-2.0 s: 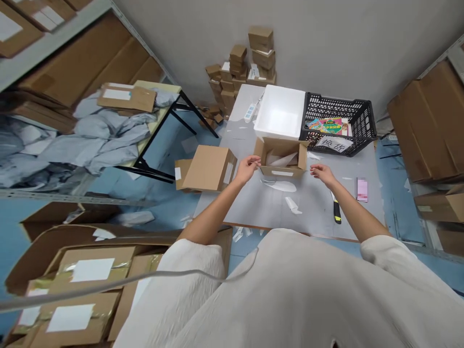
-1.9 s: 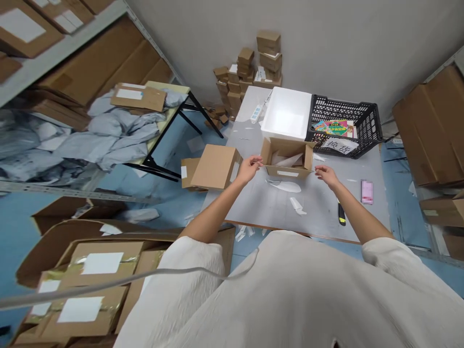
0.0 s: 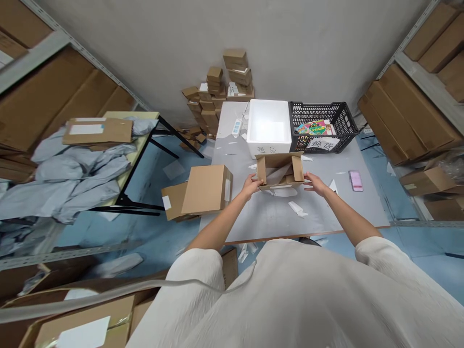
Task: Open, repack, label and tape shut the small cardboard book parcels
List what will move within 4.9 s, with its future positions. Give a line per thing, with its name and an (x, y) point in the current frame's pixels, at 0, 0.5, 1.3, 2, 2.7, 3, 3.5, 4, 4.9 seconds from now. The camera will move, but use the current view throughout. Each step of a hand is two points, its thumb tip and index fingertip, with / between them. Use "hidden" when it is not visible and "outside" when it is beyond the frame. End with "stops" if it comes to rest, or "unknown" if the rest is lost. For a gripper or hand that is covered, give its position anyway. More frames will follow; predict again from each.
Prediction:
open cardboard box with packing paper: (280, 172) (287, 166) (360, 162) (397, 206) stops
taped cardboard parcel with white labels: (207, 189) (207, 189) (207, 189) (207, 189) (207, 189) (207, 189) (207, 189) (207, 189) (217, 189)
left hand: (265, 179)/(258, 174) (269, 176)/(268, 168) (343, 157)/(342, 157) (377, 161)/(372, 160) (329, 165)/(328, 167) (300, 177)/(299, 174) (228, 200)/(230, 194) (200, 210)/(199, 202) (214, 212)/(210, 201)
right hand: (305, 172)/(301, 176) (314, 171)/(309, 173) (408, 177)/(388, 177) (428, 202)/(424, 203) (368, 180)/(366, 180) (341, 177)/(340, 177) (270, 188)/(271, 188) (232, 201)/(232, 199) (230, 202)/(230, 195)

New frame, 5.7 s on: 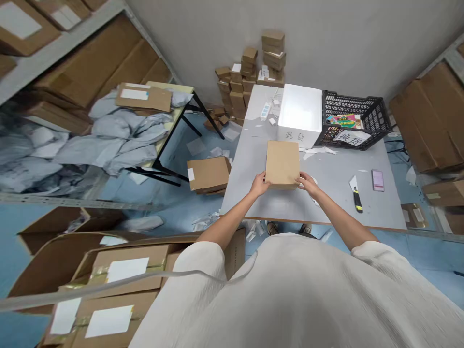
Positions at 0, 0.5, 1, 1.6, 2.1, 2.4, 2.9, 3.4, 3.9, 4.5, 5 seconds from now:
taped cardboard parcel with white labels: (283, 163) (315, 169) (319, 173) (319, 174) (320, 176) (320, 176) (314, 176) (313, 178) (314, 177) (314, 173) (313, 179)
left hand: (270, 183)/(269, 172) (302, 186)/(301, 176) (309, 191)/(307, 180) (311, 179)/(314, 171) (316, 169)/(318, 163) (315, 169)/(316, 160) (302, 171)/(297, 162) (295, 179)/(292, 173) (303, 169)/(295, 157) (296, 164)/(290, 159) (297, 173)/(292, 172)
right hand: (295, 179)/(294, 173) (330, 184)/(327, 178) (335, 187)/(332, 180) (328, 196)/(324, 186) (328, 197)/(325, 188) (330, 196)/(326, 187) (335, 187)/(332, 179) (333, 183)/(333, 170) (333, 172)/(337, 163) (341, 169)/(338, 168) (336, 176)/(333, 178)

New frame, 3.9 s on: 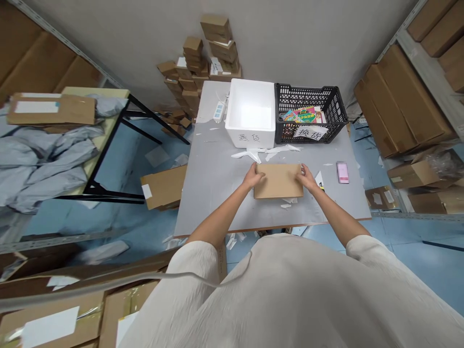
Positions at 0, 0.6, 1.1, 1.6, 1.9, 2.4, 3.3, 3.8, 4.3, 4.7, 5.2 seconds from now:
left hand: (263, 174)/(256, 161) (253, 170)/(248, 164) (257, 180)/(254, 178) unknown
right hand: (295, 173)/(300, 162) (301, 169)/(302, 167) (299, 177)/(298, 178) (298, 180)/(300, 173) (297, 180)/(301, 174) (297, 183)/(300, 169) (298, 185)/(303, 185) (298, 190)/(299, 185) (288, 184)/(289, 173) (289, 178)/(297, 168) (298, 167)/(304, 161)

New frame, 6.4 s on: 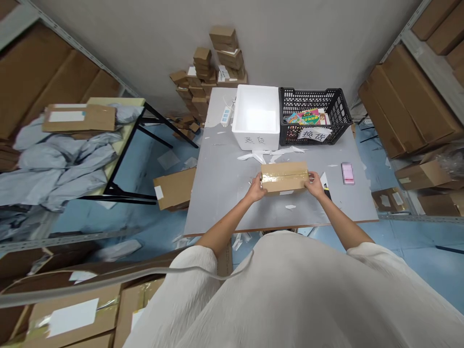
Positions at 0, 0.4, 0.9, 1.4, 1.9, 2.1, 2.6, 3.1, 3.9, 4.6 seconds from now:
taped cardboard parcel with white labels: (284, 178) (285, 178) (275, 176) (263, 174) (253, 178) (249, 180) (268, 178) (289, 177) (286, 174) (264, 173)
left hand: (267, 191)/(262, 171) (274, 190)/(281, 181) (283, 186)/(285, 174) (259, 179)/(264, 171) (234, 187)/(239, 178) (232, 189)/(237, 181) (250, 184)/(255, 177) (272, 183)/(277, 176) (289, 186)/(295, 176) (254, 178)/(256, 167)
right hand: (306, 183)/(308, 172) (306, 183)/(305, 173) (296, 178)/(295, 170) (273, 181)/(274, 172) (262, 184)/(268, 170) (260, 184)/(265, 170) (278, 184)/(285, 169) (298, 185)/(305, 170) (304, 174)/(307, 163) (278, 182)/(277, 176)

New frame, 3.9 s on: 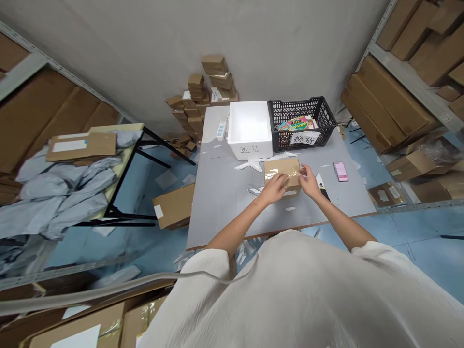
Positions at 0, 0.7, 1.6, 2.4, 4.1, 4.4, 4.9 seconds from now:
taped cardboard parcel with white labels: (282, 177) (261, 178) (267, 182) (281, 184) stops
black and yellow utility knife: (324, 192) (324, 192) (324, 192) (324, 192) hidden (314, 174) (280, 181)
left hand: (285, 187)/(290, 177) (252, 183)/(253, 173) (250, 192)/(249, 182) (266, 195)/(266, 187) (266, 198)/(269, 190) (267, 200)/(272, 191) (269, 204)/(277, 193)
right hand: (298, 174)/(300, 164) (275, 185)/(274, 180) (285, 188)/(286, 180) (304, 188)/(302, 183) unknown

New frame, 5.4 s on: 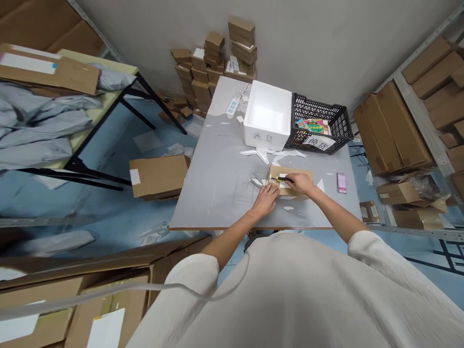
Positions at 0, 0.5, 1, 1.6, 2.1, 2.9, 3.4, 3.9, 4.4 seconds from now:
black and yellow utility knife: (286, 180) (287, 179) (289, 178) (291, 179) (295, 180) (307, 181) (311, 182) (317, 182) (325, 185)
left hand: (272, 201)/(283, 191) (271, 200)/(282, 191) (270, 201)/(281, 192) (270, 201)/(280, 192) (275, 198)/(280, 188) (276, 196)/(280, 186) (276, 194)/(279, 185) (275, 193)/(277, 185) (283, 192)/(285, 181)
right hand: (286, 182)/(284, 181) (286, 180)/(285, 179) (288, 180)/(288, 179) (294, 181)/(294, 180) (297, 180)/(297, 181) (312, 181)/(308, 183) (315, 183)/(311, 183) (320, 183)/(316, 184) (328, 187)/(326, 187)

